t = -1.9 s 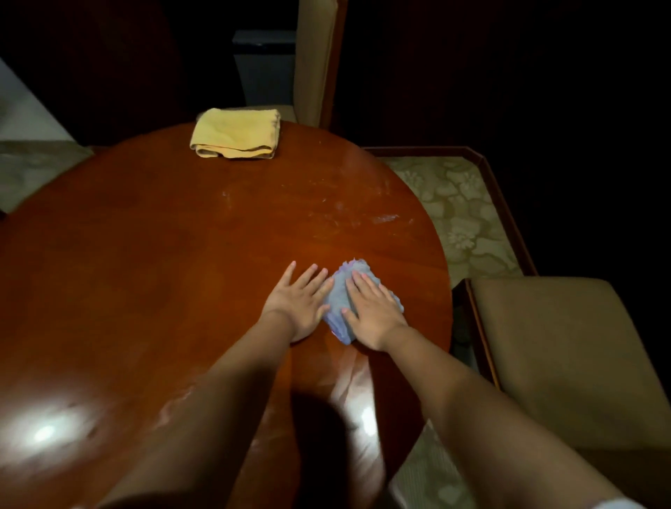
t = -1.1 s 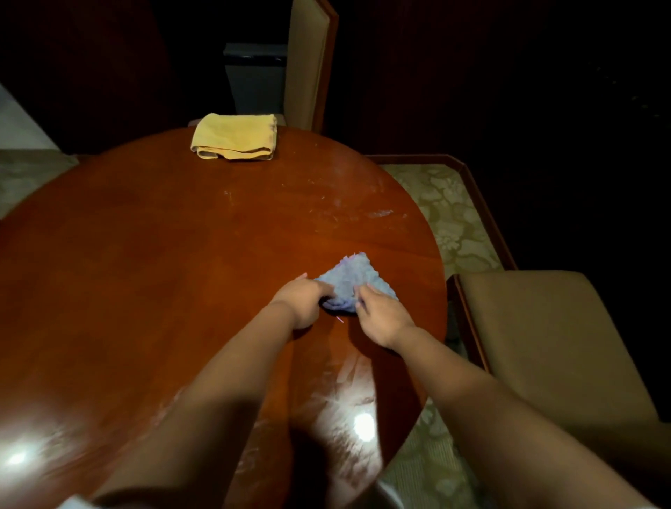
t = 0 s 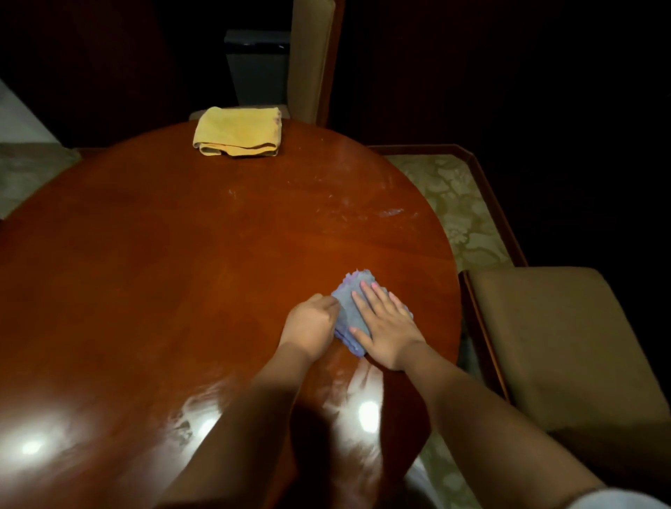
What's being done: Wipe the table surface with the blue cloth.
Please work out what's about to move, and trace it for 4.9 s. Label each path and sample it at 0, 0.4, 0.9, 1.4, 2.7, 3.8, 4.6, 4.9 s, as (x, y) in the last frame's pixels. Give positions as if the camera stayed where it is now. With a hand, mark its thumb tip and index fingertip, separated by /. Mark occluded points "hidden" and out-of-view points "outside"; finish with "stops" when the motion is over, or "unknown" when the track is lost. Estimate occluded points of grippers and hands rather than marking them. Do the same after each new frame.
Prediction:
blue cloth: (354, 306) (365, 257) (372, 283) (378, 270) (361, 319) (341, 384) (391, 293) (400, 249)
left hand: (329, 325)/(329, 327) (348, 259)/(345, 267) (355, 285)/(356, 289) (363, 285)/(361, 282) (337, 337)/(340, 327) (305, 420)/(318, 399) (375, 295)/(383, 275) (392, 251)/(397, 233)
right hand: (354, 326)/(355, 285) (365, 269)/(362, 239) (372, 299)/(369, 264) (378, 275)/(378, 246) (357, 333)/(367, 296) (342, 417)/(347, 356) (389, 306)/(394, 269) (399, 258)/(403, 228)

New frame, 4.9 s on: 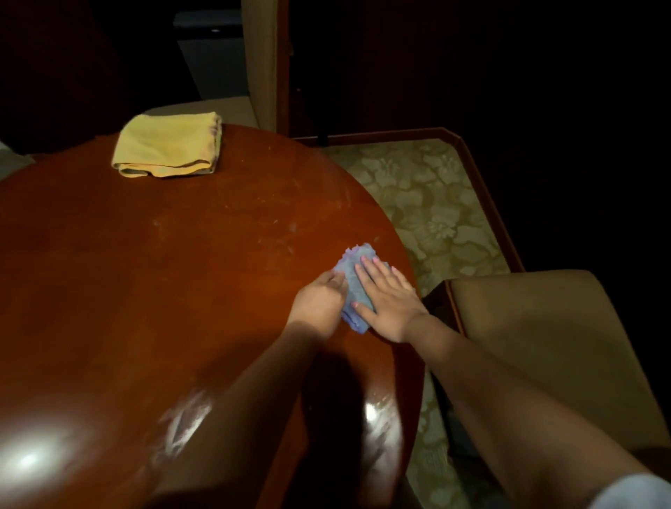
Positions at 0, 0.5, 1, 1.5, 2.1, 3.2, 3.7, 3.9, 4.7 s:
blue cloth: (355, 285) (356, 224) (365, 269) (336, 217) (296, 166) (306, 261) (257, 201) (238, 191) (266, 292)
left hand: (344, 290)/(352, 265) (336, 263)/(337, 249) (354, 287)/(350, 279) (340, 230)/(331, 206) (296, 169)/(291, 150) (297, 272)/(295, 253) (251, 207)/(245, 182) (236, 194)/(226, 171) (286, 357)/(271, 326)
right hand: (354, 298)/(359, 259) (354, 235)/(354, 204) (368, 282)/(364, 245) (336, 228)/(333, 196) (299, 179)/(289, 150) (311, 275)/(296, 239) (262, 214)/(247, 184) (244, 202)/(226, 174) (275, 308)/(252, 272)

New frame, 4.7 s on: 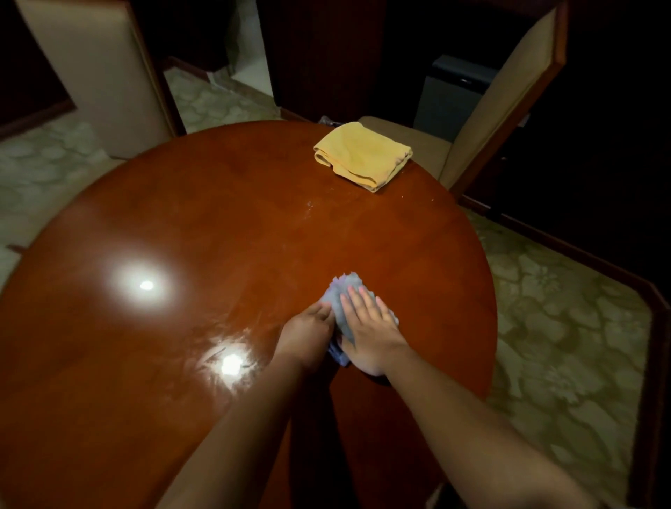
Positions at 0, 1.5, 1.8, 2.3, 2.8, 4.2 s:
blue cloth: (342, 313) (310, 190) (326, 198) (375, 244) (421, 226) (356, 246)
left hand: (317, 375)/(325, 341) (303, 204)/(302, 190) (318, 205)/(320, 198) (366, 250)/(368, 243) (412, 227)/(421, 213) (342, 286)/(344, 272)
right hand: (339, 331)/(344, 289) (310, 201)/(308, 173) (326, 210)/(327, 181) (371, 259)/(379, 225) (415, 236)/(427, 209) (355, 256)/(352, 223)

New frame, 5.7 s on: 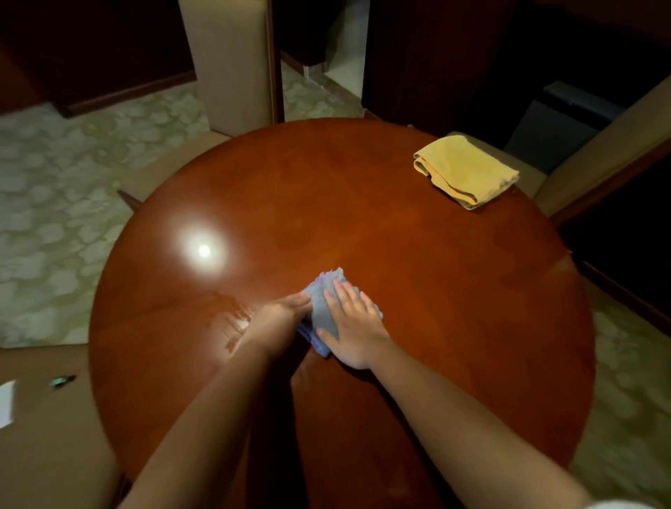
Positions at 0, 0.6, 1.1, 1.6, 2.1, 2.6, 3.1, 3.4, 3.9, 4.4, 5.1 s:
blue cloth: (324, 309) (317, 383) (322, 390) (323, 409) (295, 343) (293, 308) (287, 297) (295, 301) (322, 367) (329, 412) (367, 417)
left hand: (307, 309)/(313, 294) (290, 386)/(297, 386) (284, 381)/(288, 381) (280, 416)/(287, 409) (252, 339)/(258, 331) (291, 349)/(280, 334) (277, 306)/(273, 306) (278, 315)/(281, 314) (298, 393)/(303, 389) (292, 406)/(311, 393) (368, 444)/(356, 393)
right hand: (317, 325)/(327, 286) (325, 379)/(335, 339) (348, 383)/(338, 369) (360, 389)/(344, 388) (309, 317)/(315, 323) (309, 286)/(318, 279) (292, 298)/(291, 281) (316, 319)/(304, 309) (346, 367)/(330, 369) (327, 365)/(323, 342) (365, 431)/(362, 392)

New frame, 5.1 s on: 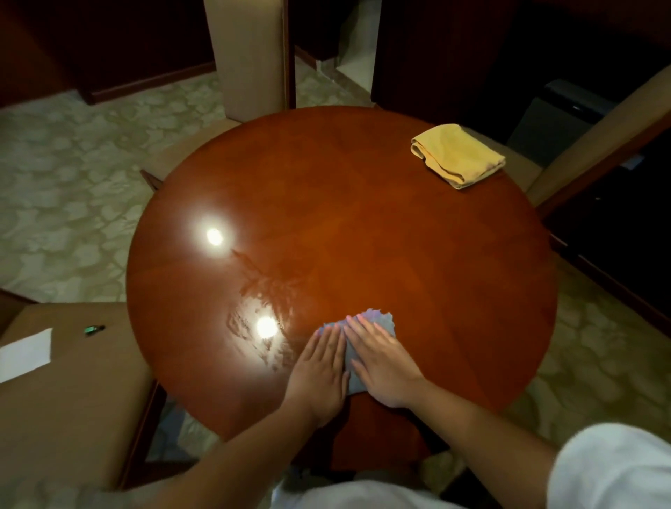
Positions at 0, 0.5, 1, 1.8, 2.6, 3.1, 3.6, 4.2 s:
blue cloth: (353, 348) (425, 367) (439, 375) (442, 401) (425, 383) (404, 407) (321, 409) (176, 338)
left hand: (352, 365)/(346, 327) (432, 383)/(420, 341) (432, 388)/(427, 345) (418, 420)/(424, 405) (412, 410)/(406, 405) (387, 421)/(371, 426) (303, 424)/(295, 416) (161, 352)/(160, 359)
right hand: (352, 360)/(352, 334) (422, 367)/(421, 339) (441, 395)/(426, 351) (450, 432)/(425, 391) (435, 396)/(413, 377) (416, 436)/(389, 375) (321, 430)/(323, 391) (156, 362)/(171, 316)

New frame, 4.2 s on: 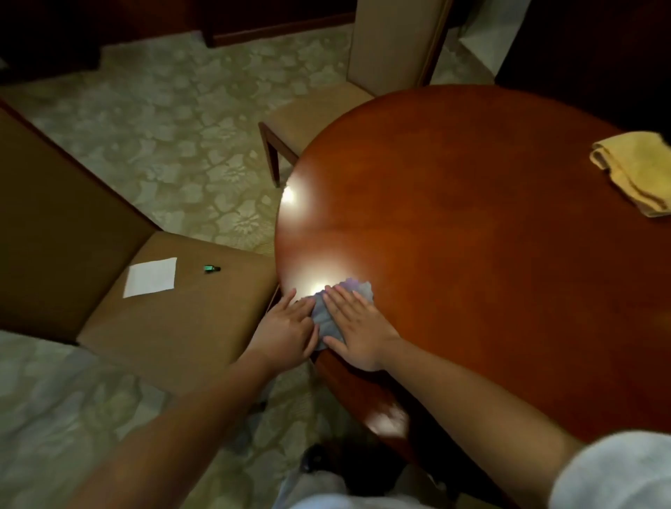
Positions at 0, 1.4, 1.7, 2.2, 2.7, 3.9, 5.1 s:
blue cloth: (329, 313) (330, 147) (352, 129) (399, 102) (443, 94) (580, 119) (434, 111)
left hand: (317, 324)/(307, 327) (321, 154)/(312, 158) (341, 136)/(335, 141) (394, 100)/(384, 110) (441, 89)/(438, 92) (570, 112)/(586, 104) (425, 101)/(434, 101)
right hand: (318, 334)/(322, 288) (322, 155)/(325, 129) (344, 133)/(350, 112) (392, 105)/(399, 87) (442, 90)/(446, 79) (576, 113)/(595, 108) (434, 111)/(447, 100)

